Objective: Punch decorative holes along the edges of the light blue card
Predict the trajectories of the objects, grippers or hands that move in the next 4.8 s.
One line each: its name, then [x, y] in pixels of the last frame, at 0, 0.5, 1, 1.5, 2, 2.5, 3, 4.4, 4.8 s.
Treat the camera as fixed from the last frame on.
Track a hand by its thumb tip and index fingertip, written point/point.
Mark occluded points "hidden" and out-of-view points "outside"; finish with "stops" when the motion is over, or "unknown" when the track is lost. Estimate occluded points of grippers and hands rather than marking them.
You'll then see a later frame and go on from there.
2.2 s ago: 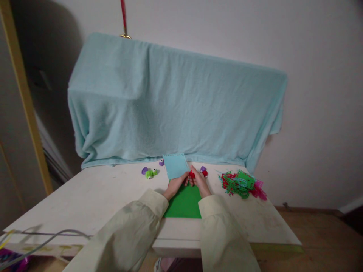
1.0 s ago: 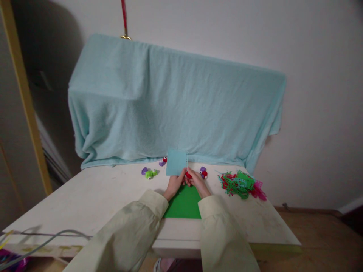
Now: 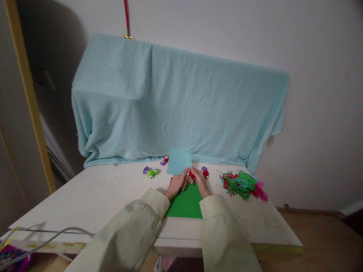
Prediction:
left hand: [187, 170]/[184, 183] [187, 170]/[183, 182] [186, 170]/[184, 181] [184, 169]/[184, 177] [184, 169]/[184, 175] stops
right hand: [192, 168]/[191, 177] [192, 168]/[192, 177] [188, 171]/[187, 174] [189, 169]/[188, 172] [191, 168]/[190, 173] [185, 174]/[188, 176] [186, 172]/[189, 175] [190, 169]/[189, 174] [189, 169]/[188, 175]

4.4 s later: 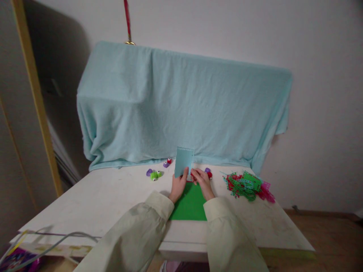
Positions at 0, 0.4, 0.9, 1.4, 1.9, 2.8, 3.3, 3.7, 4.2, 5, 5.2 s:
red craft hole punch: [193, 175] [193, 176] [193, 173] [193, 174] [193, 174] [194, 175] [194, 175] [199, 173] [203, 171] [204, 169] [199, 170]
right hand: [193, 170]/[192, 176] [192, 171]/[191, 177] [188, 175]/[192, 175] [189, 175]/[192, 176] [190, 174]/[193, 177] [191, 173]/[193, 178] [191, 171]/[192, 176] [199, 168]/[196, 173] [210, 165]/[201, 172] [211, 164]/[203, 168] [203, 165]/[199, 168]

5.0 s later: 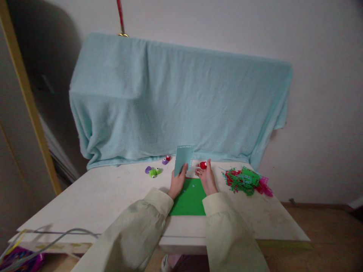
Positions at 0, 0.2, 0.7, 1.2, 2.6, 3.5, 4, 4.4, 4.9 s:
red craft hole punch: [203, 165] [198, 167] [199, 166] [200, 165] [194, 165] [191, 167] stops
left hand: [186, 166]/[186, 175] [185, 166]/[186, 174] [185, 166]/[186, 174] [186, 166]/[187, 171] [186, 167]/[188, 172] [187, 166]/[187, 174] [187, 166]/[188, 174] [187, 167]/[187, 173] [186, 166]/[187, 166]
right hand: [210, 160]/[201, 165] [201, 162]/[197, 165] [204, 161]/[198, 165] [206, 161]/[198, 163] [196, 166]/[194, 164] [193, 167]/[192, 165] [194, 167]/[191, 165] [192, 169]/[192, 166] [190, 171]/[191, 165]

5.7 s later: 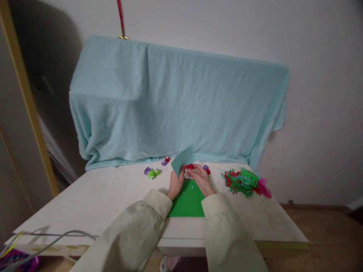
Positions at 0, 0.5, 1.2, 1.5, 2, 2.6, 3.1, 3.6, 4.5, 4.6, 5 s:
red craft hole punch: [190, 168] [192, 167] [192, 168] [192, 167] [194, 168] stops
left hand: [185, 168]/[186, 167] [185, 167]/[186, 169] [185, 168]/[186, 171] [186, 169]/[187, 173] [187, 169]/[187, 175] [188, 169]/[188, 177] [188, 169]/[187, 175] [189, 169]/[189, 176] [189, 170]/[188, 179] stops
right hand: [190, 171]/[191, 166] [192, 169]/[192, 165] stops

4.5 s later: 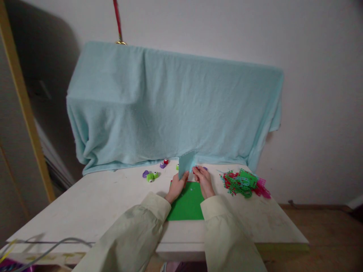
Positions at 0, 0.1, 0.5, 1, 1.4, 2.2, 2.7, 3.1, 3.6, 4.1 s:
light blue card: [187, 162] [186, 163] [181, 164] [180, 163] [180, 163] [178, 162] [178, 162] [180, 163] stops

